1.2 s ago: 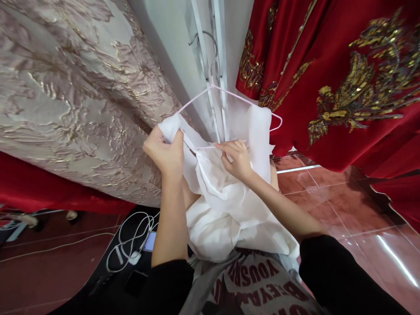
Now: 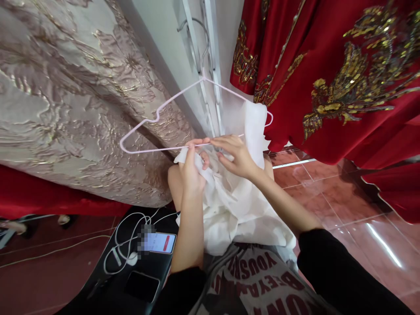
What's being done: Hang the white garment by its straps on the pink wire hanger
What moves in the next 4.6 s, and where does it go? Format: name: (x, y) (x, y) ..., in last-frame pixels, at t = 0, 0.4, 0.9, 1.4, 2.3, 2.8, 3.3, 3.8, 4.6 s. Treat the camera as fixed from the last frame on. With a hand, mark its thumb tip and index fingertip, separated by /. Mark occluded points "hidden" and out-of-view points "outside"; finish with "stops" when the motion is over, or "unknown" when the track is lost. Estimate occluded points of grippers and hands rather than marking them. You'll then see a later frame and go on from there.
white garment with straps: (236, 196) (239, 194) (240, 195) (240, 196) (238, 198) (223, 200) (232, 195) (235, 193) (236, 189)
pink wire hanger: (202, 112) (202, 110) (204, 111) (204, 110) (210, 108) (212, 102) (220, 111) (214, 107) (207, 109)
left hand: (192, 141)/(198, 144) (196, 143)/(196, 146) (201, 143)/(199, 147) (198, 143)/(198, 146) (209, 158)/(208, 148) (159, 182)/(153, 182) (164, 141)/(134, 125) (182, 125)/(182, 118) (166, 113)/(168, 112)
right hand: (221, 153)/(209, 144) (246, 127)/(260, 115) (259, 112)/(265, 114) (258, 108)/(265, 105) (254, 153)/(256, 148) (216, 134)/(221, 119) (232, 138)/(242, 130) (254, 134)/(255, 130) (267, 101)/(269, 100)

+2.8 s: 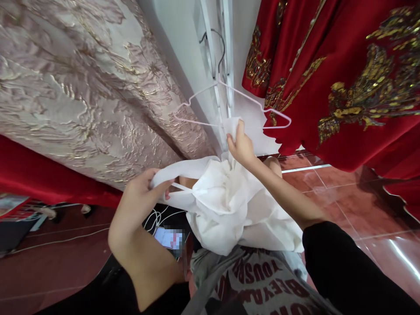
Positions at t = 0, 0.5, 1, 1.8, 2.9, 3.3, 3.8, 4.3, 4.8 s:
white garment with straps: (231, 201) (240, 197) (244, 195) (245, 190) (239, 191) stops
pink wire hanger: (224, 105) (232, 114) (227, 110) (220, 112) (223, 109) stops
left hand: (173, 179)/(168, 179) (178, 142)/(153, 126) (196, 126)/(196, 120) (182, 116)/(184, 115) (188, 154)/(174, 147) (211, 155)/(206, 158) (197, 148)/(191, 142) (194, 135)/(190, 142) (184, 133)/(185, 136)
right hand: (227, 136)/(232, 121) (243, 140)/(252, 133) (265, 137)/(267, 133) (280, 104)/(281, 103) (230, 139)/(226, 137) (230, 143)/(228, 145) stops

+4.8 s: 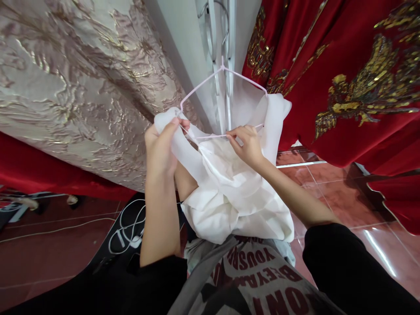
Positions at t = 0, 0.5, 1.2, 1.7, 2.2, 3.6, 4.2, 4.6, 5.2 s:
pink wire hanger: (223, 100) (223, 101) (215, 101) (220, 101) (217, 102) (229, 103) (218, 102) stops
left hand: (179, 120)/(180, 123) (167, 136)/(172, 134) (198, 132)/(205, 139) (201, 131)/(209, 139) (201, 132)/(206, 141) (195, 117)/(196, 113) (175, 116)/(162, 126) (174, 113)/(160, 121) (182, 117)/(169, 128)
right hand: (228, 135)/(227, 138) (230, 135)/(228, 138) (255, 127)/(282, 110) (264, 132)/(265, 137) (275, 111)/(274, 120) (240, 131)/(243, 139) (292, 103)/(301, 107) (281, 109)/(284, 109) (283, 91)/(278, 89)

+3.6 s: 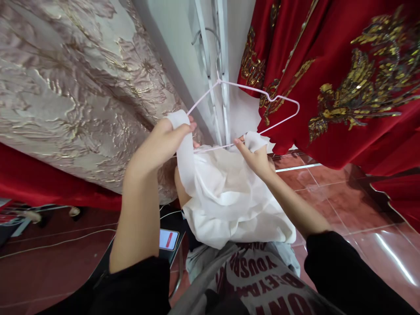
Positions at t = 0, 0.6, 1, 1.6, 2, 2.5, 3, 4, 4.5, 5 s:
white garment with straps: (232, 192) (239, 189) (239, 189) (238, 186) (238, 189) (235, 186) stops
pink wire hanger: (224, 114) (215, 112) (214, 112) (214, 111) (213, 111) (216, 104) (218, 107) stops
left hand: (192, 128)/(193, 124) (174, 128)/(163, 138) (173, 125)/(160, 133) (180, 128)/(169, 139) (182, 129)/(173, 138) (188, 139)/(166, 117) (205, 173)/(197, 161) (203, 143)/(201, 145) (186, 152)/(171, 144) unknown
right hand: (236, 138)/(240, 146) (285, 110)/(293, 113) (275, 116)/(278, 116) (275, 99)/(270, 98) (265, 102)/(259, 93) (246, 128)/(238, 123) (238, 168)/(232, 167) (251, 135)/(254, 138) (248, 146)/(253, 149) (250, 159)/(244, 154)

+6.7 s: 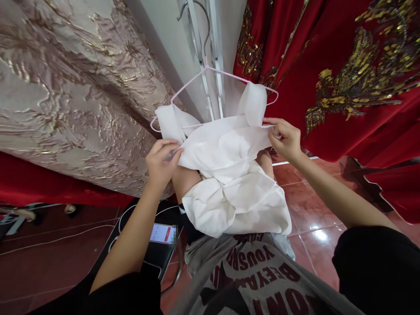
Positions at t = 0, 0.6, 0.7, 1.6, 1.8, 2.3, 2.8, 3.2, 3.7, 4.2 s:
white garment with straps: (230, 175) (230, 177) (230, 178) (232, 181) stops
left hand: (183, 151)/(181, 151) (183, 153)/(175, 146) (186, 154)/(180, 147) (181, 141)/(179, 136) (182, 130)/(161, 122) (144, 156)/(142, 152) (189, 137)/(182, 130) (182, 142)/(179, 142) (175, 185)/(162, 177) (190, 153)/(183, 142)
right hand: (268, 132)/(280, 141) (259, 139)/(264, 130) (257, 141)/(260, 129) (250, 133)/(253, 132) (236, 124)/(235, 109) (233, 128)/(232, 124) (239, 119)/(238, 117) (292, 103)/(291, 105) (276, 165)/(281, 159) (254, 134)/(256, 124)

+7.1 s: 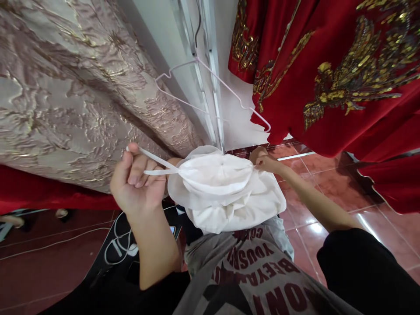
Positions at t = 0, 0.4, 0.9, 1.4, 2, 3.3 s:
left hand: (118, 148)/(130, 148) (104, 154)/(115, 153) (107, 156)/(114, 154) (121, 156)/(130, 156) (134, 167)/(131, 158) (166, 110)/(169, 118)
right hand: (255, 167)/(259, 168) (262, 164)/(266, 166) (262, 156)/(266, 158) (253, 135)/(264, 145) (216, 125)/(216, 99) (232, 127)/(233, 110)

